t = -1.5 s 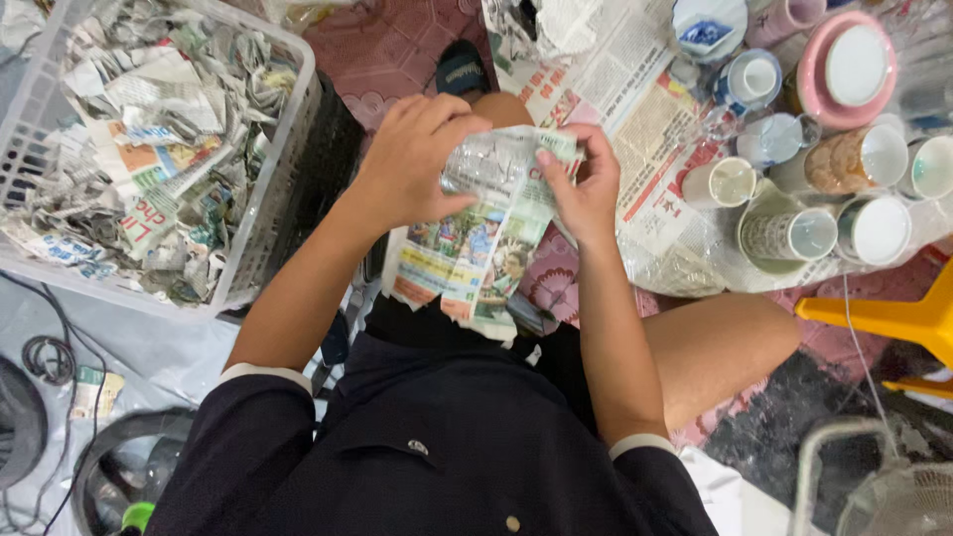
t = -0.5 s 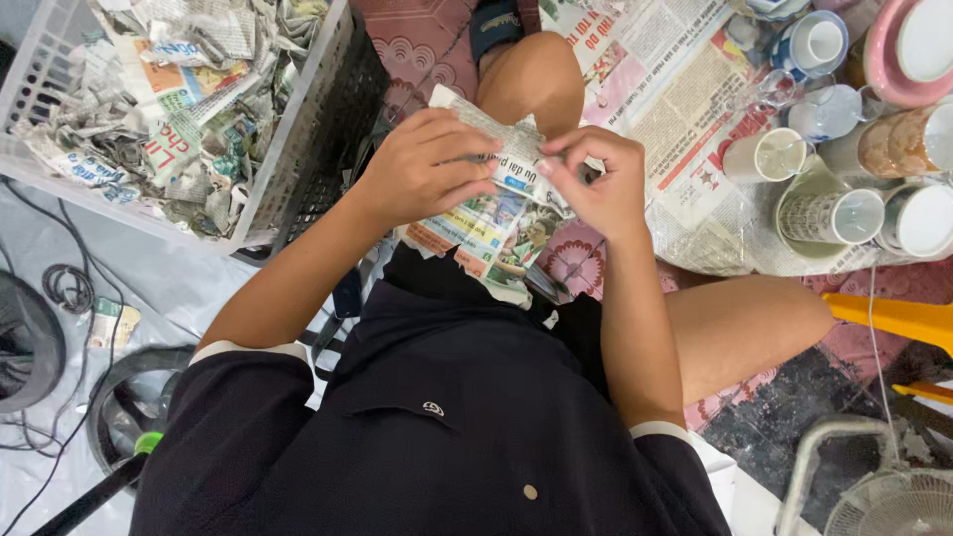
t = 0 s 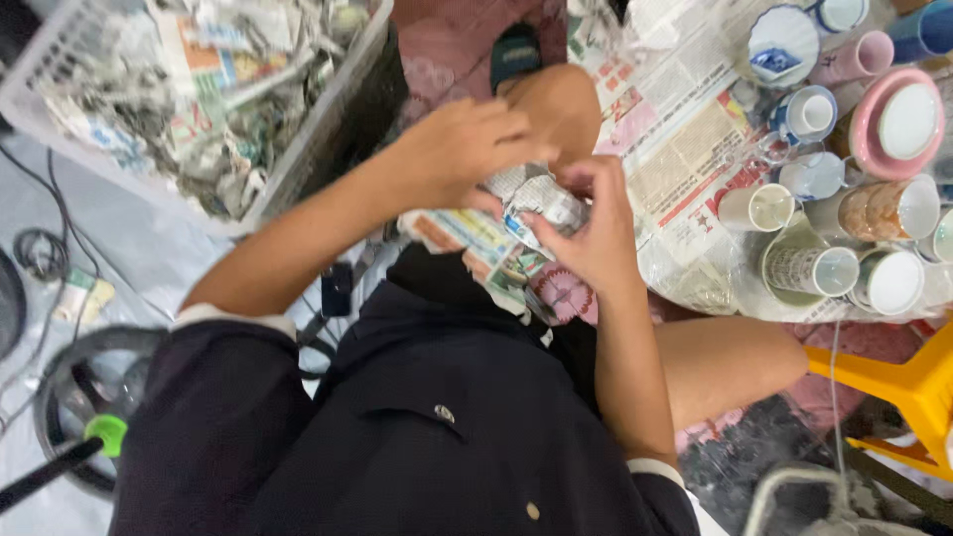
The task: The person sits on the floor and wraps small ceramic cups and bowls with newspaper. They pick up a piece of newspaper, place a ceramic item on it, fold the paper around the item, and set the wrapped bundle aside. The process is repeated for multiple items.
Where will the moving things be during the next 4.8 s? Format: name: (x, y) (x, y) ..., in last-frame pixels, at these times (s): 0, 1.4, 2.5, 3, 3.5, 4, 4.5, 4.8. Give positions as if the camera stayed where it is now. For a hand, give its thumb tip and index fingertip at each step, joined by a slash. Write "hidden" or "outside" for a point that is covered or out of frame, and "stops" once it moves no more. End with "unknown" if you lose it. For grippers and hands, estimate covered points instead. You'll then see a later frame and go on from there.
cup wrapped in newspaper: (532, 204) (471, 228) (464, 254) (529, 268) (728, 214) (729, 197) (709, 189) (720, 213)
left hand: (488, 219)/(546, 156) (468, 243)/(502, 198) (434, 277)/(431, 185) (517, 240)/(525, 219) (717, 133)/(736, 148) (705, 142)/(699, 155) (724, 158)/(711, 161) (732, 188)/(720, 184)
right hand: (526, 211)/(567, 170) (475, 262)/(500, 212) (481, 302)/(483, 287) (506, 300)/(582, 285) (692, 303)/(791, 275) (762, 240)/(803, 231) (716, 232)/(732, 220) (736, 237)/(757, 240)

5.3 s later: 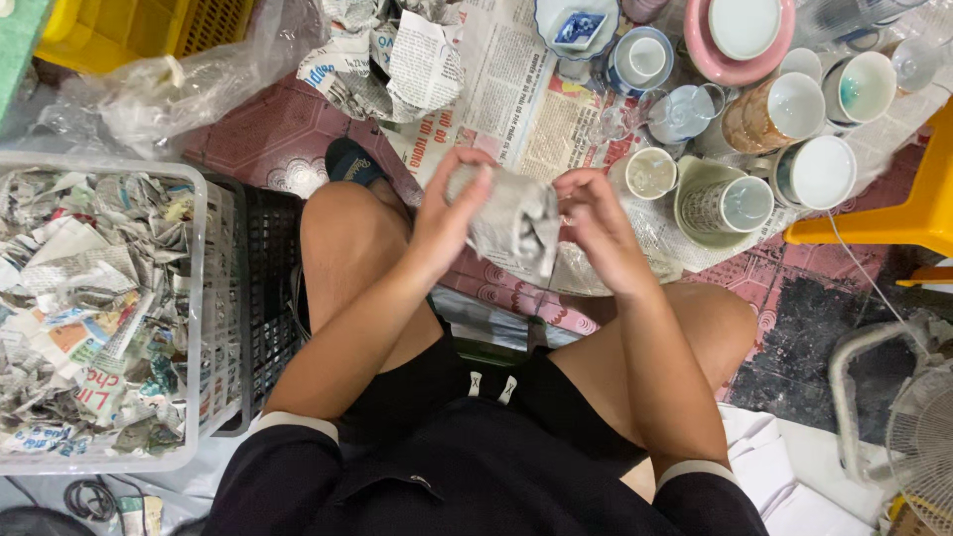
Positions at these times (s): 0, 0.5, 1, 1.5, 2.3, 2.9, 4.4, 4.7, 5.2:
cup wrapped in newspaper: (508, 214) (507, 207) (492, 201) (496, 161) (478, 33) (482, 18) (300, 200) hidden hidden
large newspaper sheet with colour photos: (77, 337) (77, 337) (77, 337) (77, 337) (77, 337) (77, 337) (77, 337) (98, 342) (121, 365)
left hand: (487, 174)/(489, 167) (475, 163)/(490, 170) (456, 157)/(478, 159) (509, 147)/(483, 111) (513, 63)/(535, 33) (537, 46)/outside (175, 401)/(137, 382) (128, 377)/(101, 354) (104, 405)/(86, 401)
right hand: (568, 215)/(565, 185) (540, 248)/(546, 234) (506, 250)/(511, 225) (512, 228)/(517, 202) (511, 270)/(496, 218) (500, 269)/(484, 231) (281, 448)/(242, 449) (294, 437)/(257, 437) (287, 432)/(260, 417)

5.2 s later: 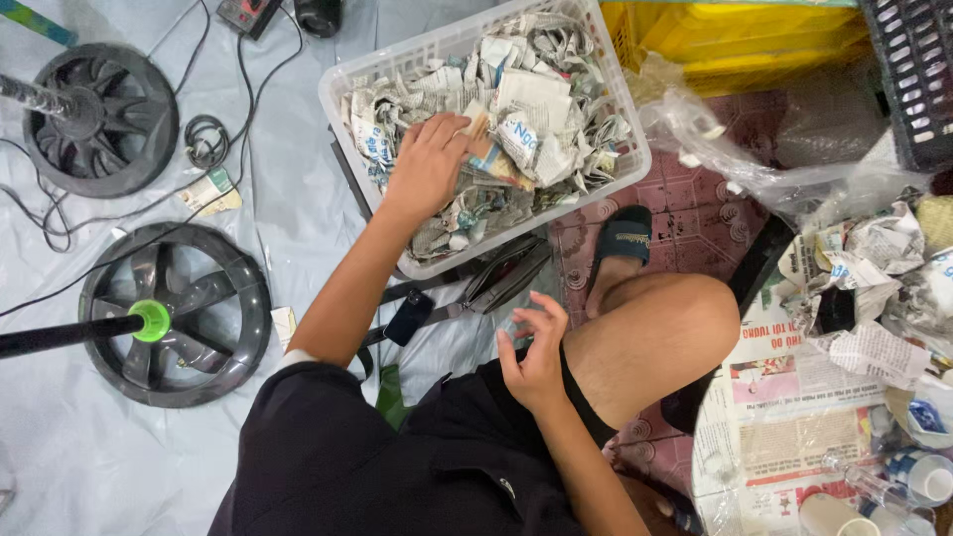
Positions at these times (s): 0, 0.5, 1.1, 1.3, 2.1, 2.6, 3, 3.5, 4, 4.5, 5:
large newspaper sheet with colour photos: (491, 149) (472, 160) (734, 457) (826, 517) (801, 461) (780, 466) (798, 428) (714, 389) (675, 374) (694, 403) (685, 421)
left hand: (463, 156)/(469, 143) (418, 158)/(421, 145) (723, 441)/(752, 417) outside (776, 454)/(807, 441) (790, 495)/(808, 484) (809, 447)/(796, 440) (735, 348)/(732, 325) (710, 423)/(766, 407) (696, 442)/(745, 431) (727, 483)/(771, 478)
right hand: (502, 333)/(520, 309) (500, 334)/(516, 310) (698, 455)/(704, 450) outside/(796, 534) (781, 511)/outside (746, 506)/(820, 498) (812, 522)/(807, 503) (754, 480)/(762, 473) (705, 454)/(717, 444) (766, 473)/(863, 486) (749, 429)/(752, 424)

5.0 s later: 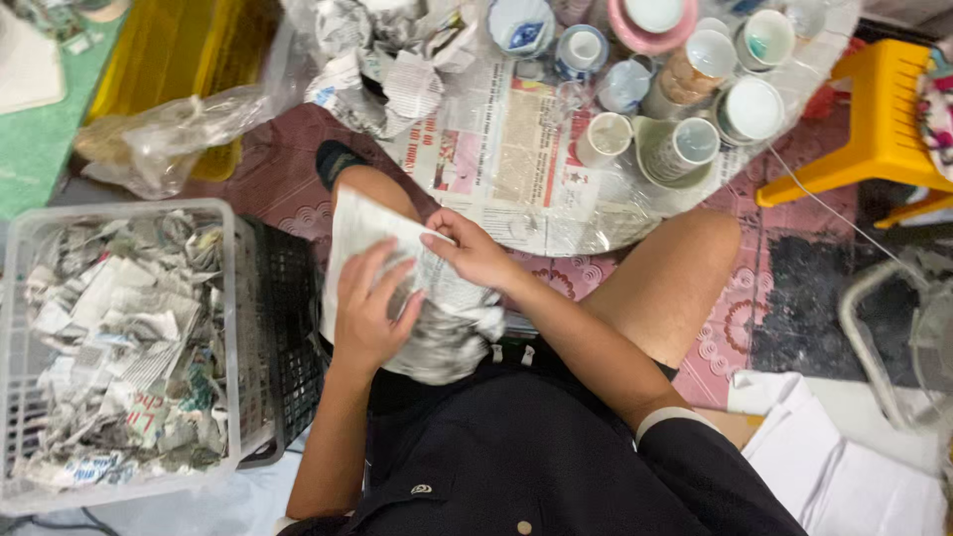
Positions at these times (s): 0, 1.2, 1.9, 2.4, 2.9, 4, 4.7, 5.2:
large newspaper sheet with colour photos: (410, 286) (403, 259) (401, 247) (392, 271) (353, 248) (364, 240) (347, 233) (356, 229)
small blue and white ceramic dish: (523, 34) (521, 33) (515, 2) (429, 95) (370, 241) (368, 250) (351, 251) (353, 248)
left hand: (424, 294)/(413, 262) (442, 257)/(442, 235) (437, 249)/(438, 230) (424, 262)/(421, 249) (352, 346)/(348, 326) (352, 280)/(343, 267) (371, 323)/(337, 272) (372, 298)/(352, 277)
right hand: (425, 234)/(428, 226) (534, 33)/(535, 45) (521, 29)/(524, 40) (451, 143)/(436, 126) (373, 262)/(384, 265) (382, 303)/(371, 275) (427, 332)/(396, 298) (425, 278)/(415, 264)

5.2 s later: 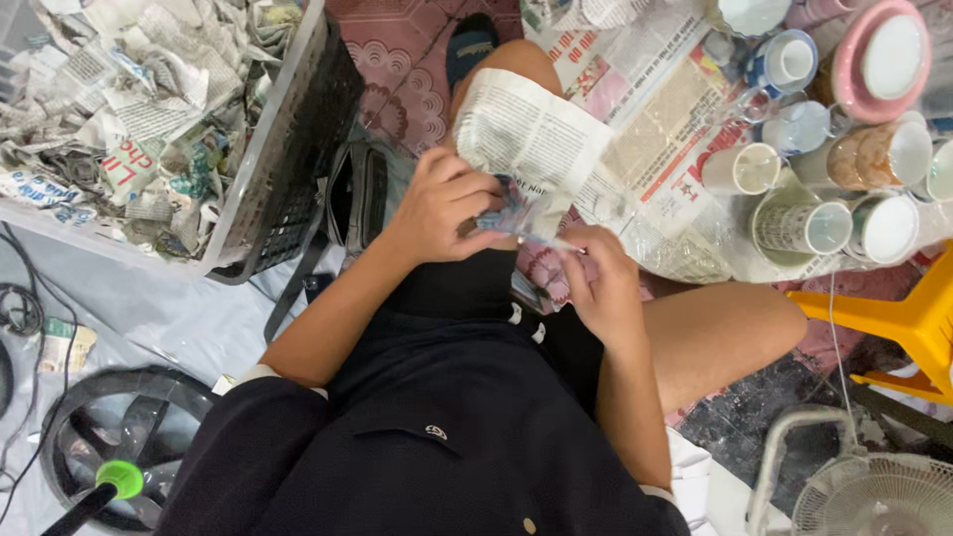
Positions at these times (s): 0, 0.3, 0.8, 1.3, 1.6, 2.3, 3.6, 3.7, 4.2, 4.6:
large newspaper sheet with colour photos: (529, 161) (528, 152) (516, 139) (513, 154) (488, 163) (497, 187) (588, 149) (636, 119) outside outside
left hand: (498, 236)/(495, 205) (499, 228)/(488, 209) (484, 213)/(501, 200) (488, 224)/(495, 212) (477, 228)/(487, 208) (467, 182)/(483, 160) (523, 83)/(550, 67) (543, 59)/(577, 34) (595, 30)/outside (595, 35)/outside
right hand: (561, 249)/(564, 231) (525, 195)/(537, 190) (520, 224)/(501, 189) (550, 173)/(540, 160) (485, 225)/(487, 174) (476, 233)/(483, 187) (593, 180)/(597, 162) (628, 148)/(631, 135) (641, 38)/(650, 12) (626, 19)/outside

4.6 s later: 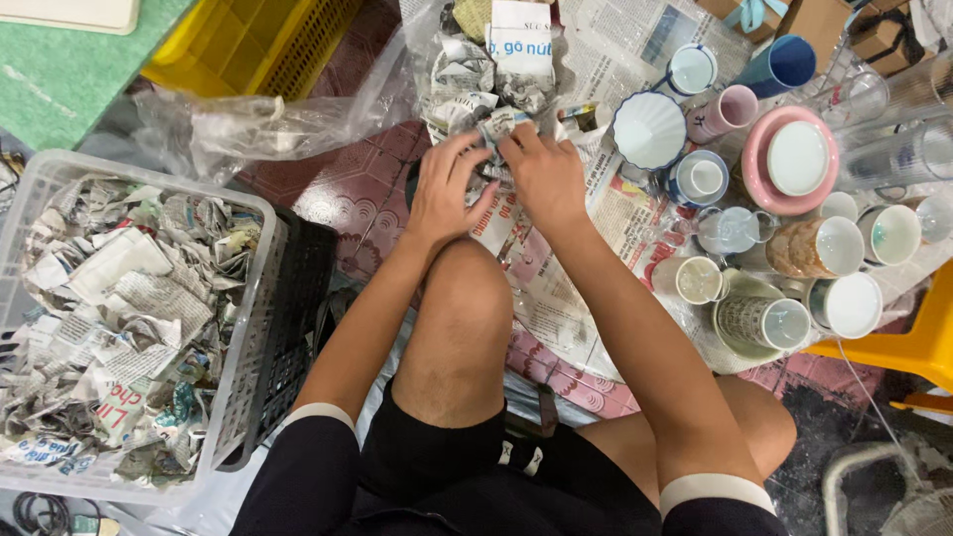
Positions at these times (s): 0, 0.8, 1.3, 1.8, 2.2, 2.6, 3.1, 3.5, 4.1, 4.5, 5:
large newspaper sheet with colour photos: (503, 134) (488, 150) (488, 150) (488, 150) (488, 150) (488, 150) (488, 150) (488, 150) (488, 150) (488, 150) hidden
small folded newspaper piece: hidden hidden hidden (119, 411) (159, 389) (14, 503) (534, 407) (566, 344) (552, 348) (565, 346) (556, 334)
left hand: (493, 185)/(488, 151) (473, 233)/(481, 165) (365, 431)/(377, 416) (164, 407)/(155, 392) (137, 401)/(136, 386) outside (502, 410)/(508, 372) (533, 347)/(539, 348) (518, 310)/(522, 307) (537, 365)/(536, 337) (544, 379)/(542, 357)
right hand: (518, 165)/(508, 146) (474, 250)/(475, 191) (344, 461)/(310, 418) outside/(255, 534) outside/(259, 530) (311, 529)/(277, 497) (532, 399)/(541, 378) (564, 351)/(567, 342) (594, 332)/(586, 330) (582, 336)/(584, 336) (550, 355)/(553, 349)

